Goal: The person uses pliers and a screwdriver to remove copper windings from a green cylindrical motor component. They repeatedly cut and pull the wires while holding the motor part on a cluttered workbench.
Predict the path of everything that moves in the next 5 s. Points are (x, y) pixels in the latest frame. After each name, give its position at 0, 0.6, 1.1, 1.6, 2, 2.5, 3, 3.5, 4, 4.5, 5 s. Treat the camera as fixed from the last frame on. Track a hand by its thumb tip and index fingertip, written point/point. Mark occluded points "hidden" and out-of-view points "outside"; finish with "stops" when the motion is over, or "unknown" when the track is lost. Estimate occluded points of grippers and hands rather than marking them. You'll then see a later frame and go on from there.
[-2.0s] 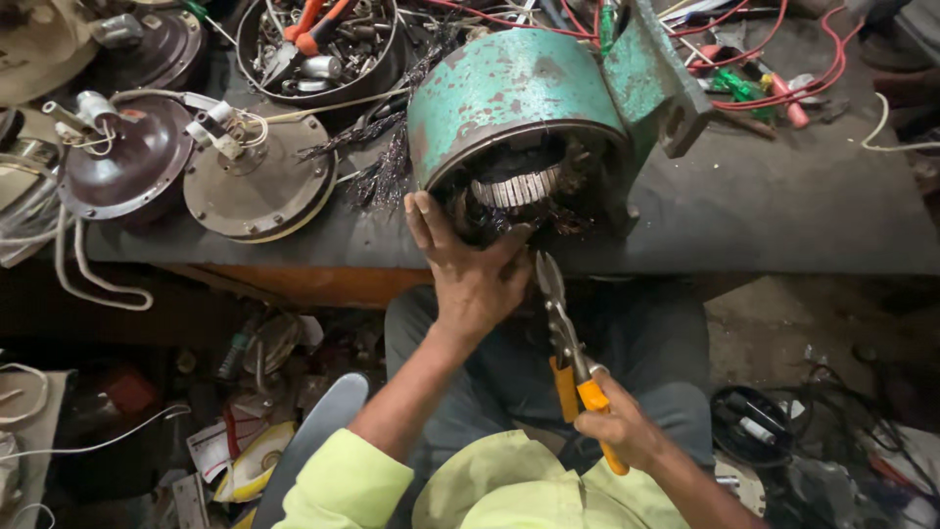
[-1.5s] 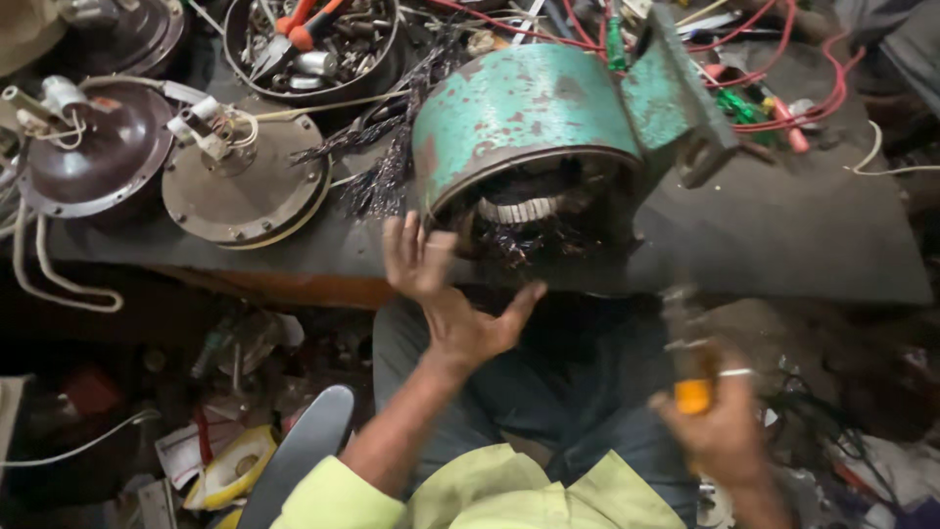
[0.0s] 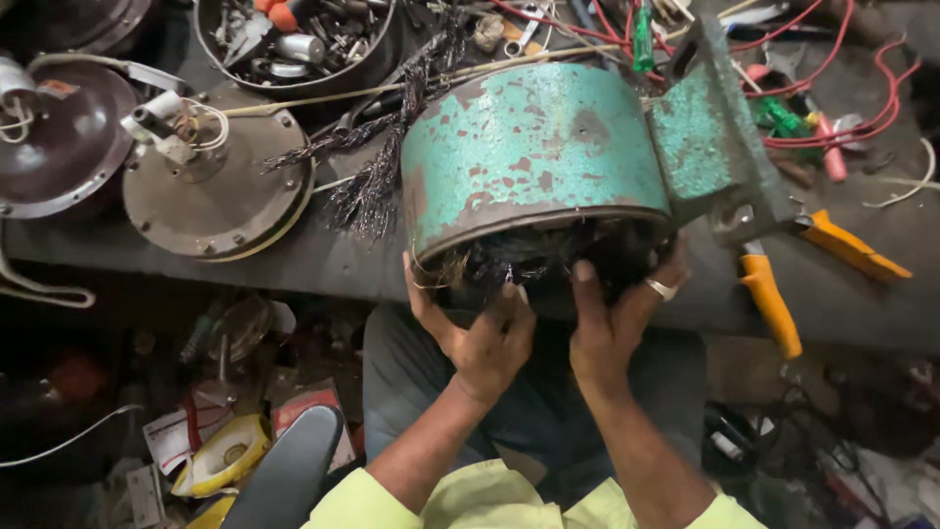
green cylindrical motor housing: (540, 176) (532, 162) (548, 194) (590, 159) (577, 163) (546, 146) (524, 129) (520, 136) (554, 162) (567, 182) (541, 166)
long green-handled screwdriver: hidden hidden hidden hidden hidden (720, 462) (602, 401) (563, 360) (544, 425) (546, 502) (533, 316)
left hand: (518, 292)/(509, 286) (512, 281)/(505, 274) (561, 283)/(488, 192) (631, 202)/(595, 90) (641, 214)/(598, 91) (584, 72)/(545, 2) (547, 41)/outside (550, 75)/outside (607, 201)/(583, 81) (611, 227)/(584, 109) (589, 141)/(564, 48)
right hand: (578, 264)/(668, 230) (559, 263)/(666, 237) (813, 130)/(837, 109) (783, 96)/(819, 49) (815, 116)/(835, 91) (724, 503)/(734, 453) (608, 411)/(620, 365) (582, 385)/(590, 354) (557, 399)/(530, 380) (550, 459)/(516, 441) (512, 374)/(517, 367)

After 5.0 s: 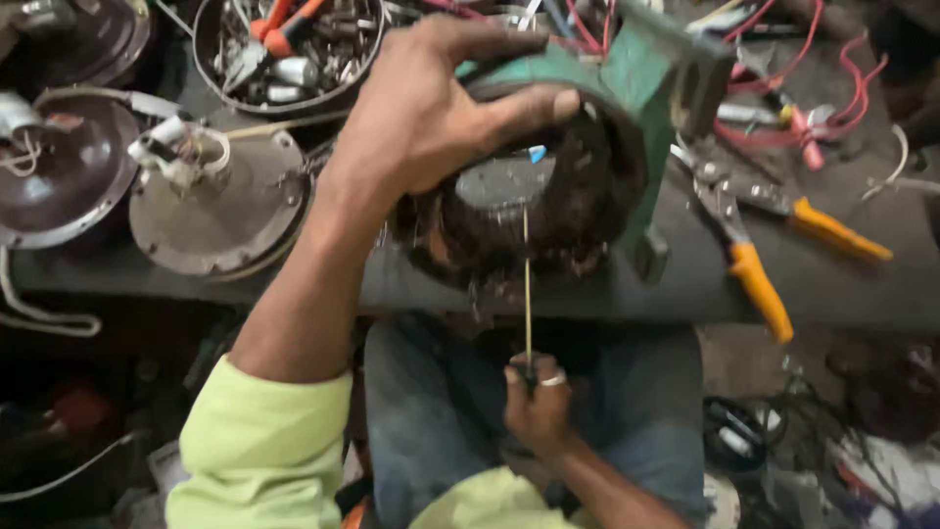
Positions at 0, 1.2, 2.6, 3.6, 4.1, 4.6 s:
green cylindrical motor housing: (526, 159) (528, 156) (517, 159) (543, 149) (552, 150) (555, 153)
yellow-handled cutting pliers: (763, 235) (763, 235) (565, 397) (541, 362) (564, 360) (552, 348)
long green-handled screwdriver: (527, 306) hidden hidden (761, 19) stops
left hand: (568, 121)/(539, 38) (509, 136)/(495, 91) (541, 361)/(565, 354) (564, 183)/(527, 95) (572, 181)/(536, 96) (579, 184)/(538, 90)
right hand: (511, 372)/(515, 365) (702, 283)/(797, 154) (659, 464)/(576, 397) (582, 449)/(534, 373) (578, 427)/(560, 376) (540, 396)/(541, 380)

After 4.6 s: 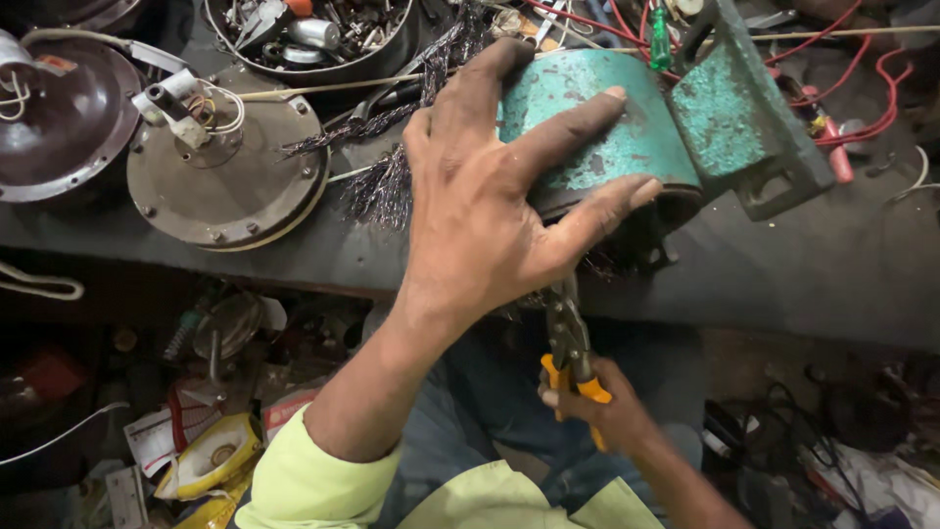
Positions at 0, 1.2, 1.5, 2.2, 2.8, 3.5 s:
green cylindrical motor housing: (590, 154) (587, 155) (590, 150) (578, 155) (589, 152) (543, 142)
yellow-handled cutting pliers: (570, 356) (555, 331) (541, 329) (564, 384) (555, 340) (746, 360)
left hand: (640, 201)/(609, 96) (648, 202)/(626, 114) (639, 191)/(614, 102) (630, 199)/(601, 106) (629, 192)/(600, 91) (554, 312)/(533, 261)
right hand: (545, 397)/(545, 380) (535, 375)/(535, 356) (517, 352)/(534, 346) (588, 464)/(550, 402) (538, 395)/(523, 354) (708, 424)/(766, 418)

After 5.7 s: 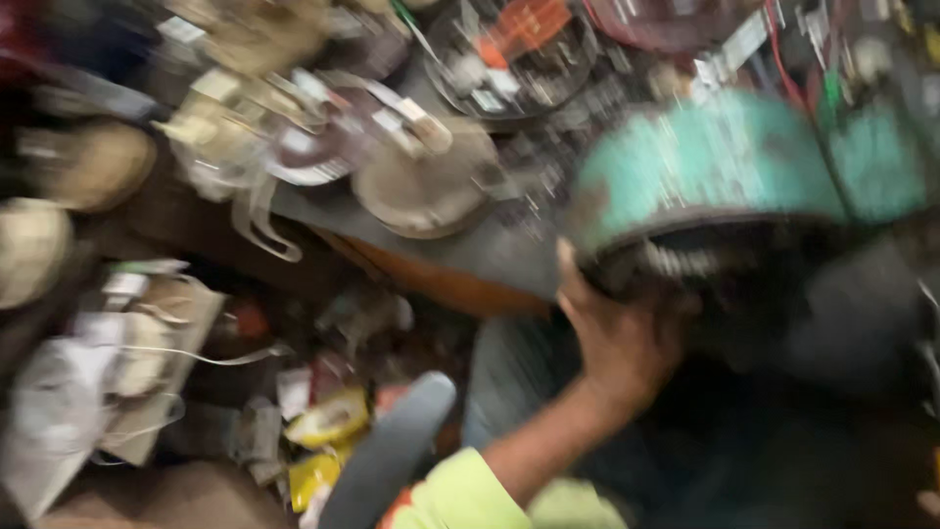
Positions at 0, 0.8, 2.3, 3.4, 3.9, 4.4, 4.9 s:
green cylindrical motor housing: (712, 198) (704, 201) (735, 212) (743, 229) (760, 226) (731, 224) (729, 215)
yellow-handled cutting pliers: hidden (728, 436) (683, 395) (661, 352) (648, 354) outside outside
left hand: (684, 300)/(662, 269) (670, 313)/(650, 284) (767, 229)/(739, 119) (759, 228)/(730, 131) (762, 226)/(734, 131) (693, 325)/(674, 291) (678, 324)/(678, 315)

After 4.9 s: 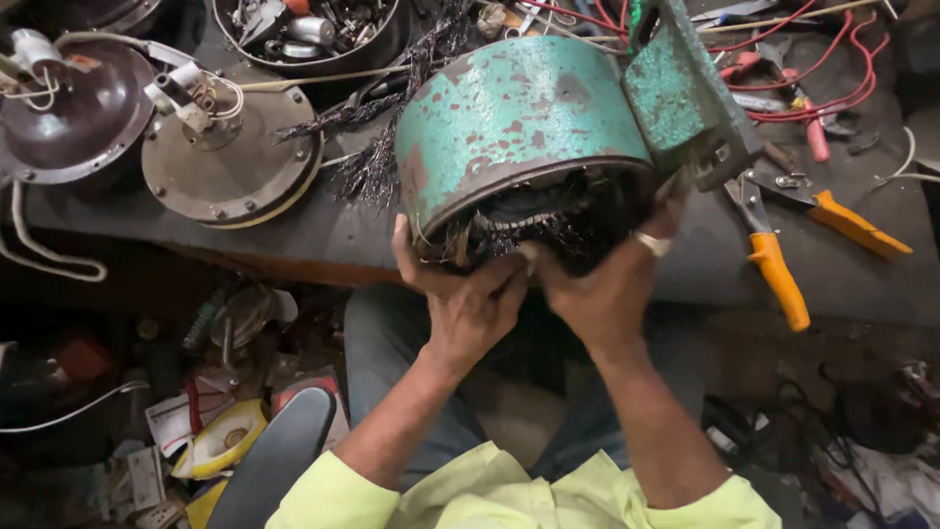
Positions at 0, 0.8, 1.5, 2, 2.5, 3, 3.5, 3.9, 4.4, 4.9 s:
green cylindrical motor housing: (526, 150) (520, 141) (557, 145) (552, 146) (549, 148) (551, 145) (550, 138) (545, 145) (549, 143) (553, 171)
yellow-handled cutting pliers: (786, 220) (786, 220) (684, 404) (574, 392) (558, 382) (544, 355) (546, 336) (547, 331) (542, 307) (534, 341)
left hand: (522, 265)/(517, 257) (506, 276)/(448, 243) (605, 200)/(582, 74) (602, 196)/(580, 74) (599, 196)/(576, 76) (599, 200)/(579, 79) (599, 195)/(578, 76) (602, 191)/(573, 72) (598, 189)/(577, 82) (595, 177)/(578, 84)
right hand: (529, 248)/(674, 185) (655, 278)/(738, 198) (697, 443)/(718, 356) (646, 477)/(554, 398) (623, 452)/(545, 389) (529, 416)/(543, 333) (531, 378)/(549, 313) (524, 366)/(538, 345) (524, 359)/(527, 336) (515, 342)/(526, 321)

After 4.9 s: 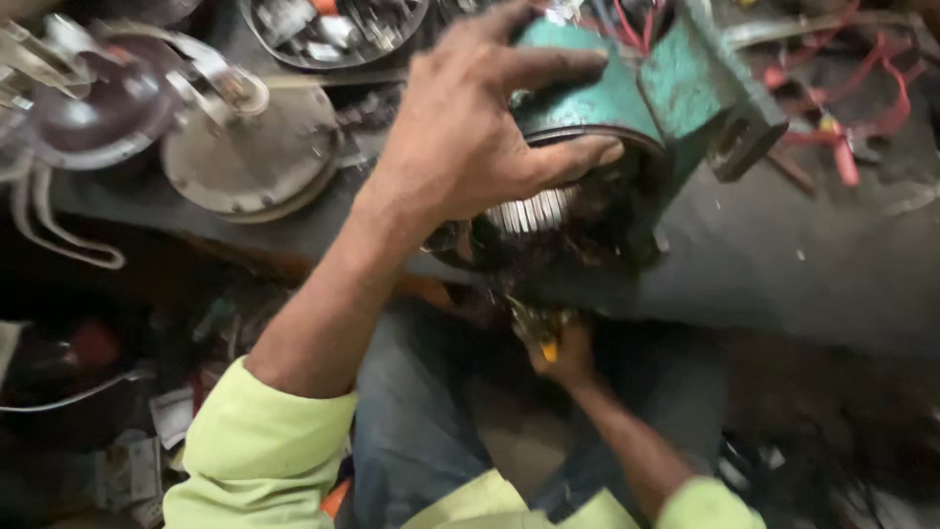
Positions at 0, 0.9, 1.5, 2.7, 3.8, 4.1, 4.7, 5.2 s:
green cylindrical motor housing: (566, 140) (547, 131) (552, 133) (535, 139) (528, 144) (543, 138) (549, 121) (585, 104)
yellow-handled cutting pliers: (540, 326) (813, 209) (813, 209) (813, 209) (813, 209) (813, 209) (813, 209) hidden
left hand: (609, 142)/(595, 40) (543, 248)/(528, 224) (532, 255)/(521, 245) (531, 255)/(499, 230) (521, 251)/(494, 229) (478, 233)/(392, 184) (597, 136)/(557, 13) (618, 133)/(588, 6)
right hand: (522, 327)/(533, 306) (574, 281)/(738, 199) (538, 230)/(708, 183) (539, 248)/(660, 187) (546, 270)/(668, 186) (706, 271)/(770, 206) (740, 80)/(748, 51) outside

